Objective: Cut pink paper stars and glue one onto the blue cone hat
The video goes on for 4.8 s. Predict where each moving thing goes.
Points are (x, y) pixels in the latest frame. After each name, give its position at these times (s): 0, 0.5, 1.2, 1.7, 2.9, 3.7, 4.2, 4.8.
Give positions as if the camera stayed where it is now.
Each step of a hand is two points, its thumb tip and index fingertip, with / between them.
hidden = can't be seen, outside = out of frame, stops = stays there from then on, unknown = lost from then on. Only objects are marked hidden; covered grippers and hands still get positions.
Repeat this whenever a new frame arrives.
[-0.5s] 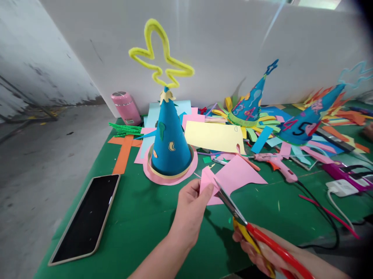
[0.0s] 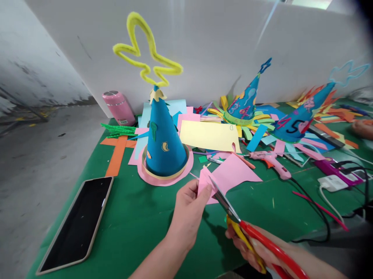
red and yellow handled scissors: hidden hidden (240, 227) (239, 226) (239, 227) (246, 215) (248, 178) (244, 177)
small folded pink paper piece: (205, 182) (205, 182) (205, 183) (205, 184) (207, 193) (209, 198) (192, 183) (194, 187)
pink paper offcut: hidden hidden hidden hidden (215, 188) (218, 185) (211, 195) (211, 195)
left hand: (211, 184)/(213, 188) (211, 184)/(211, 192) (211, 184)/(215, 185) (209, 182)/(211, 191) (212, 187)/(213, 201) (212, 188)/(216, 202) (193, 184)/(196, 191) (193, 188)/(195, 188)

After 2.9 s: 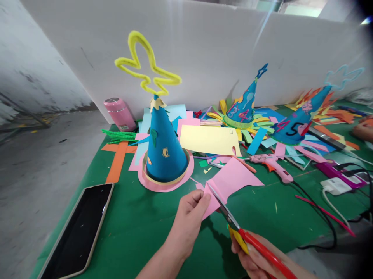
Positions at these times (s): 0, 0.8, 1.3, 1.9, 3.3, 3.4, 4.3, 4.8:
red and yellow handled scissors: (242, 235) (249, 222) (250, 182) (245, 181) stops
small folded pink paper piece: (208, 199) (211, 204) (193, 189) (195, 193) (202, 183) (202, 183) (202, 188) (205, 188)
pink paper offcut: (217, 194) (220, 191) (213, 201) stops
left hand: (213, 194)/(214, 208) (213, 194)/(218, 208) (194, 189)/(197, 197) (194, 193)/(197, 194) (203, 183)/(201, 186) (202, 185)/(202, 187) (203, 187)/(202, 192) (210, 191)/(206, 194)
right hand: (247, 247)/(235, 255) (247, 232)/(240, 231) (254, 194)/(252, 179) (223, 194)/(213, 172) (207, 183)/(211, 186) (208, 183)/(211, 186) (214, 191)/(206, 188) (208, 185)/(211, 188)

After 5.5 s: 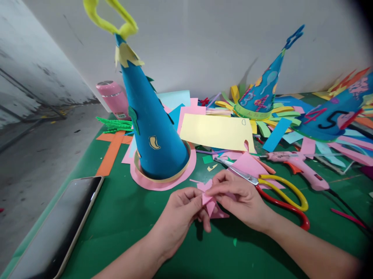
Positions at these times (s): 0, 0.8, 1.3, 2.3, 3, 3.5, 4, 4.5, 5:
small folded pink paper piece: (208, 201) (211, 196) (206, 186) (205, 192) (205, 193) (205, 197) stops
left hand: (208, 194)/(210, 207) (206, 192)/(209, 203) (206, 190)/(209, 195) (211, 196)/(213, 205) (213, 197)/(213, 204) (213, 199)/(211, 204) (212, 197)/(210, 206) stops
right hand: (217, 195)/(204, 196) (221, 189)/(208, 182) (211, 191)/(216, 198) (214, 192)/(214, 199) (212, 190)/(213, 199) (213, 192)/(215, 202) (213, 191)/(215, 202) (213, 190)/(217, 203) (211, 194)/(214, 205)

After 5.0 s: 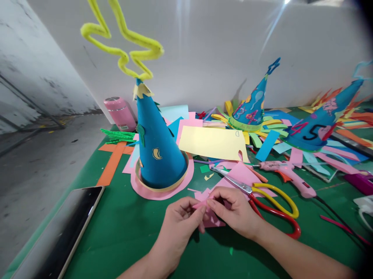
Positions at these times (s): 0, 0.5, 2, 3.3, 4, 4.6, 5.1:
small folded pink paper piece: (201, 205) (202, 206) (207, 200) (205, 205) stops
left hand: (209, 204)/(206, 215) (208, 205)/(204, 215) (216, 203)/(217, 218) (212, 208)/(213, 213) (213, 208)/(210, 218) (214, 209)/(210, 220) (214, 208)/(211, 216)
right hand: (208, 201)/(211, 212) (209, 200)/(212, 213) (213, 198)/(218, 208) (214, 205)/(213, 207) (214, 203)/(215, 210) stops

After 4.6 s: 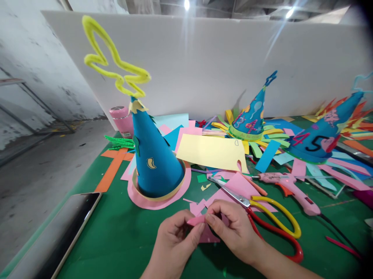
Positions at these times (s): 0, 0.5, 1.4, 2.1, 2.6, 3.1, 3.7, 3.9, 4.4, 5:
small folded pink paper piece: (197, 221) (197, 220) (201, 214) (201, 213) (199, 213) (198, 216) (206, 207) (200, 217) (201, 216) (201, 211)
left hand: (206, 224)/(202, 236) (207, 222)/(204, 231) (201, 218)/(205, 237) (200, 215)/(204, 219) (204, 219)/(201, 232) (205, 220)/(204, 230) (193, 210)/(193, 217) (204, 221)/(202, 232) (190, 210)/(193, 224) (193, 224)/(204, 223)
right hand: (207, 217)/(209, 226) (208, 217)/(207, 224) (208, 215)/(210, 227) (209, 209)/(212, 221) (204, 213)/(209, 225) (204, 215)/(208, 224) (213, 203)/(219, 215) (205, 217)/(211, 227) (208, 211)/(216, 221) (208, 205)/(210, 223)

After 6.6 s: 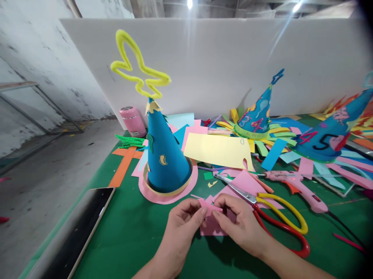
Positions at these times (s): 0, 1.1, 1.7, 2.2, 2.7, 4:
red and yellow handled scissors: (258, 201) (258, 202) (275, 227) (268, 240) (266, 238) hidden
small folded pink paper piece: (209, 208) (202, 203) (207, 197) (216, 182) (216, 186) (218, 189)
left hand: (209, 208)/(209, 211) (205, 205)/(204, 213) (208, 196)/(207, 207) (218, 179)/(217, 189) (217, 184)/(213, 194) (218, 187)/(214, 196)
right hand: (215, 211)/(220, 218) (272, 209)/(266, 203) (292, 236)/(274, 219) (275, 248)/(253, 243) (255, 230)/(255, 247) unknown

